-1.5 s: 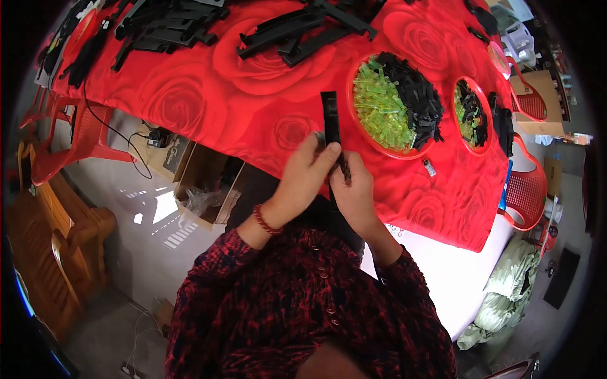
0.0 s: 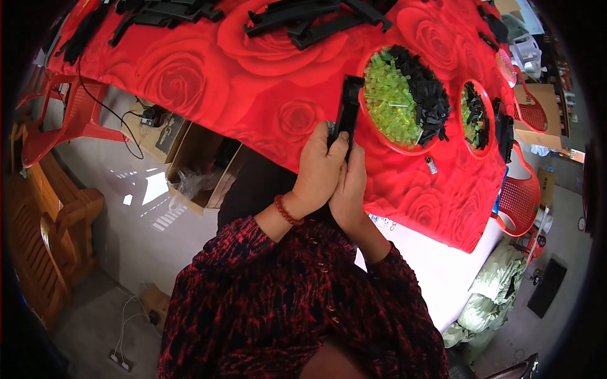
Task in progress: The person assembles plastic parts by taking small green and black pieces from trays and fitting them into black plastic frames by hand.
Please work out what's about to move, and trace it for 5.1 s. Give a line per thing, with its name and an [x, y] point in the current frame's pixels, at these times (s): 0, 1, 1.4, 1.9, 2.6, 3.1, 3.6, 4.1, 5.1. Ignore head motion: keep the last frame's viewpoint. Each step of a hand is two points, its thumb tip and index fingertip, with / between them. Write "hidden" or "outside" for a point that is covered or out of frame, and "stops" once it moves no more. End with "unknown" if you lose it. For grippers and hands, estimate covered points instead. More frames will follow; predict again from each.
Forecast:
long black plastic frame: [344, 128] [353, 146] [352, 151] [342, 175] [344, 128] [342, 132] [338, 131] [336, 129] [338, 165]
left hand: [344, 135]/[341, 141] [354, 156]/[347, 164] [350, 159]/[339, 163] [327, 172]/[325, 166] [338, 138]/[345, 148] [334, 145]/[333, 147] [335, 145]/[331, 150] [331, 144]/[325, 146] [329, 174]/[334, 177]
right hand: [337, 156]/[341, 140] [378, 122]/[368, 104] [368, 129]/[362, 117] [340, 190]/[343, 180] [343, 159]/[345, 139] [337, 168]/[350, 143] [331, 172]/[353, 141] [345, 157]/[363, 126] [371, 103]/[346, 106]

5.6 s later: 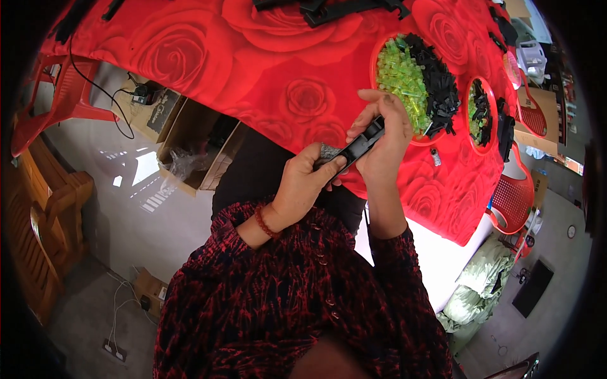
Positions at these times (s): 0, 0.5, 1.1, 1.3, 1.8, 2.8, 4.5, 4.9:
long black plastic frame: [350, 153] [346, 167] [343, 147] [341, 144] [321, 119] [329, 125] stops
small green plastic piece: hidden hidden hidden hidden hidden [370, 110] [339, 117] [352, 111]
left hand: [342, 159]/[337, 165] [341, 169]/[341, 169] [340, 153]/[335, 158] [336, 153]/[335, 155] [314, 127]/[305, 118] [317, 152]/[320, 139] [316, 150]/[314, 147] [315, 151]/[315, 147]
right hand: [389, 97]/[363, 95] [383, 111]/[360, 108] [360, 114]/[366, 99] [357, 112]/[362, 96] [419, 100]/[422, 90] [384, 121]/[384, 112] [347, 118]/[347, 113] [344, 118]/[345, 114]

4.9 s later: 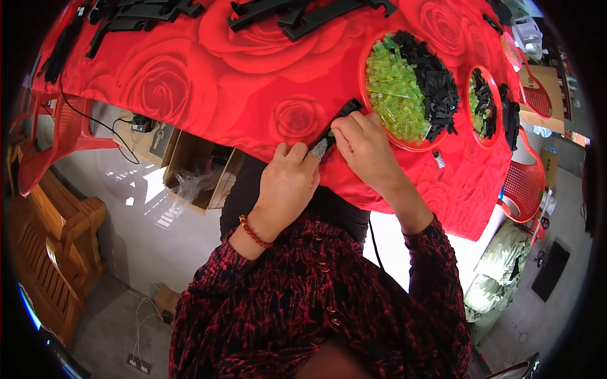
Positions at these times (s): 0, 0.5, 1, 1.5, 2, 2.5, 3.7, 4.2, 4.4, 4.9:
long black plastic frame: [325, 139] [327, 136] [334, 152] [344, 170] [340, 176] [336, 182] [336, 188] [332, 194] stops
small green plastic piece: [345, 126] [362, 115] hidden hidden hidden hidden hidden hidden hidden hidden
left hand: [312, 170]/[311, 166] [313, 166]/[310, 155] [318, 182]/[298, 133] [323, 196]/[326, 164] [327, 187]/[330, 189] [329, 187]/[337, 187] [333, 198]/[326, 181] [330, 204]/[323, 180] [326, 205]/[323, 174] [326, 201]/[335, 197]
right hand: [337, 133]/[338, 129] [367, 121]/[368, 111] [413, 117]/[412, 107] [381, 116]/[369, 99] [369, 134]/[353, 114] [377, 145]/[342, 137] [364, 136]/[330, 141] [355, 144]/[325, 148] [353, 145]/[324, 150] [360, 135]/[334, 133]

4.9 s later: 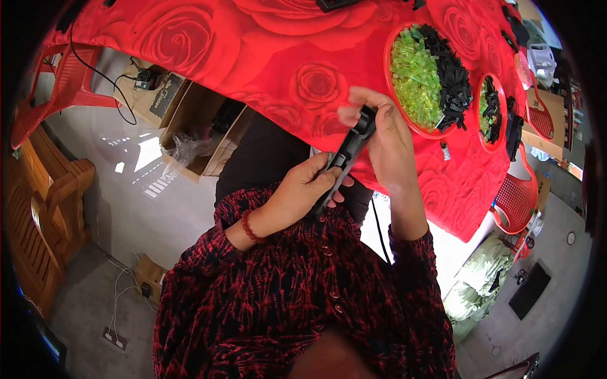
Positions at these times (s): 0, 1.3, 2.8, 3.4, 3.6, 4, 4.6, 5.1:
long black plastic frame: [342, 161] [334, 135] [337, 143] [344, 147] [346, 150] [352, 153] [349, 154] [347, 155]
left hand: [336, 171]/[345, 169] [327, 155]/[329, 140] [316, 168]/[321, 169] [328, 164]/[331, 165] [330, 163]/[336, 163] [337, 164]/[340, 163] [340, 159]/[340, 163] [344, 158]/[337, 165]
right hand: [384, 105]/[356, 101] [337, 158]/[336, 145] [369, 93]/[359, 79] [373, 90]/[366, 78] [370, 91]/[367, 82] [383, 98]/[383, 89] [378, 107]/[382, 97] [374, 111]/[376, 101]

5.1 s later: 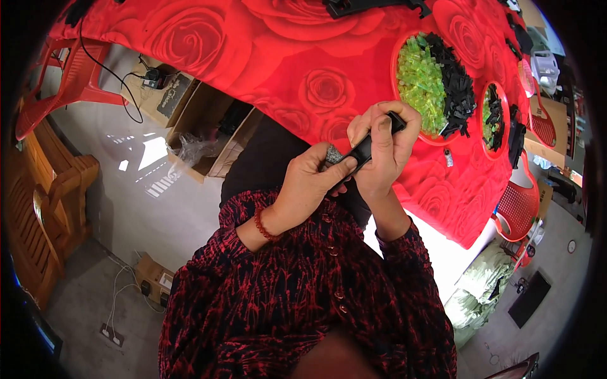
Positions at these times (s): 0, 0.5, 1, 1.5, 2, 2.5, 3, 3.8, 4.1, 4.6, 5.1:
long black plastic frame: [355, 159] [351, 159] [341, 144] [335, 126] [343, 124] [339, 130] [342, 126] stops
small green plastic piece: hidden hidden hidden hidden hidden [407, 113] [360, 122] [353, 124] stops
left hand: [351, 162]/[344, 169] [348, 161]/[339, 169] [341, 146]/[324, 155] [335, 129]/[319, 140] [342, 127]/[323, 132] [338, 131]/[326, 121] stops
right hand: [382, 117]/[384, 107] [379, 122]/[380, 115] [377, 122]/[372, 105] [399, 125]/[404, 106] [411, 117]/[424, 112] [409, 121]/[416, 117] [366, 128]/[369, 120] [360, 128]/[364, 123] [359, 127]/[362, 121] [358, 126]/[361, 120] [356, 127]/[362, 126]

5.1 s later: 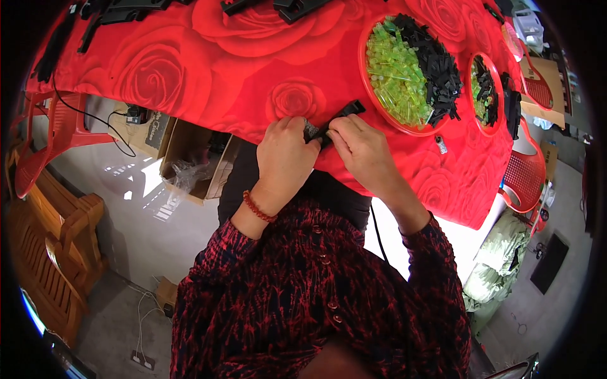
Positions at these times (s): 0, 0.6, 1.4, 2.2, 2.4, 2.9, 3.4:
left hand: [315, 142]/[300, 137] [315, 138]/[298, 132] [316, 139]/[300, 135] [318, 143]/[303, 138] [320, 141]/[303, 136] [312, 143]/[298, 140] [326, 144]/[331, 148]
right hand: [333, 136]/[338, 133] [340, 130]/[342, 125] [335, 131]/[336, 125] [335, 135]/[339, 131] [335, 135]/[339, 131] [396, 107]/[399, 101] [414, 100]/[415, 89]

